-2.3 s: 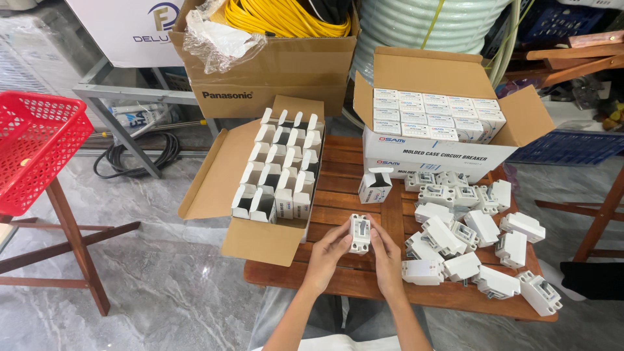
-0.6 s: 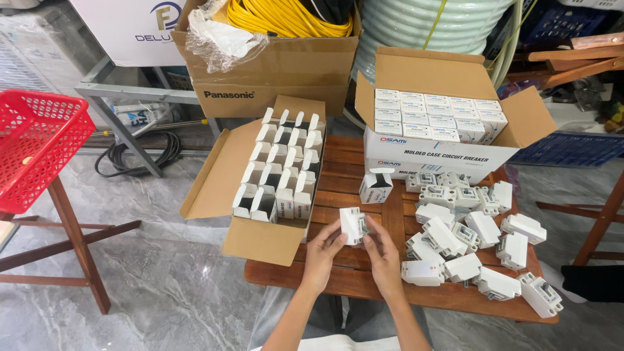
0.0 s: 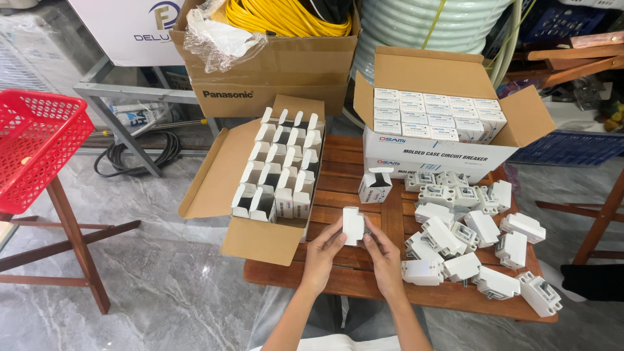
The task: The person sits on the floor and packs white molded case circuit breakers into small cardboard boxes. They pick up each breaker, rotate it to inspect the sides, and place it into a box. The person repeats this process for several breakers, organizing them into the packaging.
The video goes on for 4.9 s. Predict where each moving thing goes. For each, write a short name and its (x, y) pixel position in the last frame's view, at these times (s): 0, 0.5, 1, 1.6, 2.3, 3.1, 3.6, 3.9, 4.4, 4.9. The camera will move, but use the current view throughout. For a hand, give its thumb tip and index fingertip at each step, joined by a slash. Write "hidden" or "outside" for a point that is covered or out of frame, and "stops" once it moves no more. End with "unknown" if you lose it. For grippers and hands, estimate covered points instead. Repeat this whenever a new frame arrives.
right hand: (364, 237)/(365, 218) (367, 236)/(365, 225) (367, 237)/(365, 232) (363, 237)/(360, 232) (367, 235)/(363, 230) (366, 236)/(368, 216) (367, 236)/(364, 220) (366, 236)/(364, 223) stops

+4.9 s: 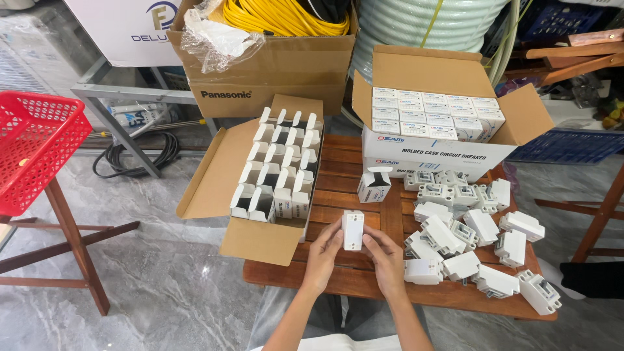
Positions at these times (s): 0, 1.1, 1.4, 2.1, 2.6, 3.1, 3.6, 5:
left hand: (343, 233)/(344, 216) (346, 236)/(347, 219) (347, 236)/(346, 218) (353, 244)/(351, 226) (354, 251)/(353, 236) (355, 251)/(349, 241) (350, 239)/(355, 226) (355, 241)/(353, 220)
right hand: (365, 237)/(362, 226) (365, 236)/(367, 220) (367, 236)/(367, 220) (370, 235)/(368, 218) (371, 235)/(367, 217) (370, 235)/(369, 216) (370, 235)/(370, 217) (364, 237)/(357, 225)

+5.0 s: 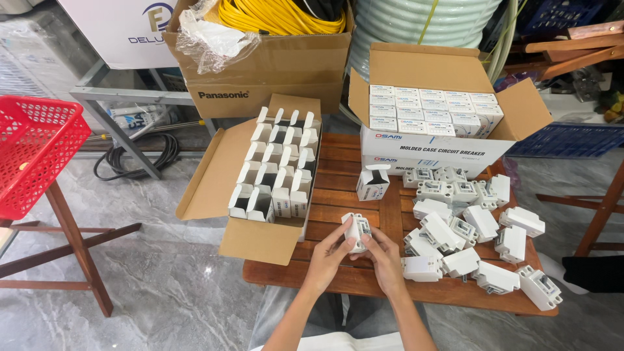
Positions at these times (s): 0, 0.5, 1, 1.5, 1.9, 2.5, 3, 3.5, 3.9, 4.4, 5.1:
white circuit breaker: (357, 234) (364, 232) (371, 234) (363, 244) (376, 241) (360, 221) (351, 226) (350, 228) hidden hidden hidden
small white cardboard box: (372, 183) (372, 183) (372, 179) (359, 213) (357, 228) (352, 234) (350, 239) (352, 237) stops
small clear plastic packet: hidden hidden hidden hidden hidden hidden hidden hidden hidden (460, 207) (460, 193)
left hand: (354, 241)/(352, 219) (352, 233)/(346, 208) (374, 179)/(365, 165) (348, 211)/(356, 194) (340, 215)/(351, 212) (345, 211)/(355, 210) (335, 207)/(360, 205) (348, 222)/(357, 204) (353, 225)/(357, 206) (354, 229)/(355, 214) (356, 227)/(355, 214)
right hand: (363, 236)/(356, 224) (367, 232)/(367, 220) (373, 233)/(379, 223) (364, 242)/(365, 233) (380, 234)/(381, 230) (359, 231)/(372, 212) (348, 239)/(358, 217) (353, 241)/(360, 222) (354, 245)/(354, 235) (454, 207)/(454, 204) (472, 186)/(470, 185)

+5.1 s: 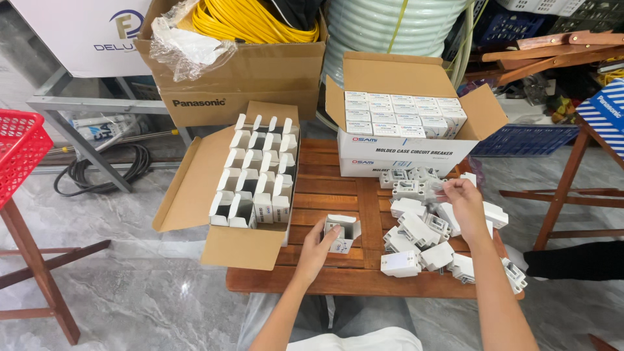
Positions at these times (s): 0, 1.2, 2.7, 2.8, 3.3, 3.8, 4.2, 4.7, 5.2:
small white cardboard box: (340, 235) (341, 236) (341, 236) (341, 235) (338, 234) (338, 235) (341, 234) (386, 195) (461, 113)
small clear plastic packet: (436, 190) (345, 232) hidden hidden hidden hidden hidden hidden hidden
left hand: (342, 227)/(340, 215) (336, 225)/(342, 219) (334, 228)/(339, 215) (334, 227)/(339, 218) (334, 226)/(337, 214) (335, 229)/(338, 214) (322, 221)/(334, 210) (313, 221)/(339, 218) (324, 223)/(342, 224)
right hand: (446, 183)/(445, 182) (359, 235)/(350, 238) (354, 251)/(357, 232) (354, 246)/(361, 227) (344, 232)/(343, 227) (343, 235)/(341, 231) (337, 247)/(346, 230) (398, 190)/(396, 182) (452, 116)/(470, 106)

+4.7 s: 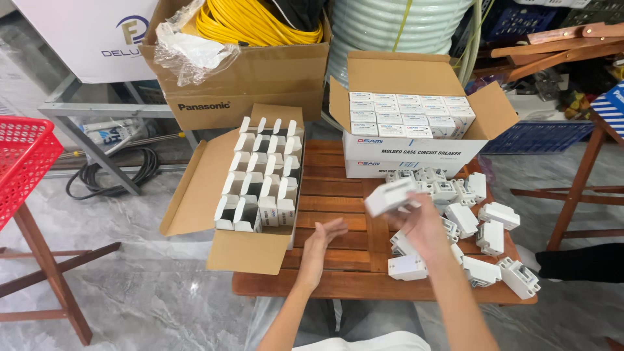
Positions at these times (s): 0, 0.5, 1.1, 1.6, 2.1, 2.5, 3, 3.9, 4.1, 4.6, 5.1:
small white cardboard box: (392, 198) (469, 113) (466, 130) stops
white circuit breaker: (407, 267) (407, 267) (407, 267) (410, 271) (345, 227) (335, 224) (343, 208) (340, 213) stops
left hand: (318, 225)/(344, 221) (330, 226)/(348, 227) (338, 231)/(348, 230) (366, 258)/(367, 248) (345, 239)/(338, 219) (328, 226)/(325, 214) (352, 228)/(336, 196) (333, 218)/(331, 196) (333, 217)/(330, 198) stops
right hand: (404, 193)/(403, 184) (460, 116)/(478, 105) (459, 135)/(455, 133) (417, 281)/(407, 263) (357, 213)/(347, 213) (352, 218)/(347, 215) (352, 223)/(352, 205) (350, 225)/(348, 208) stops

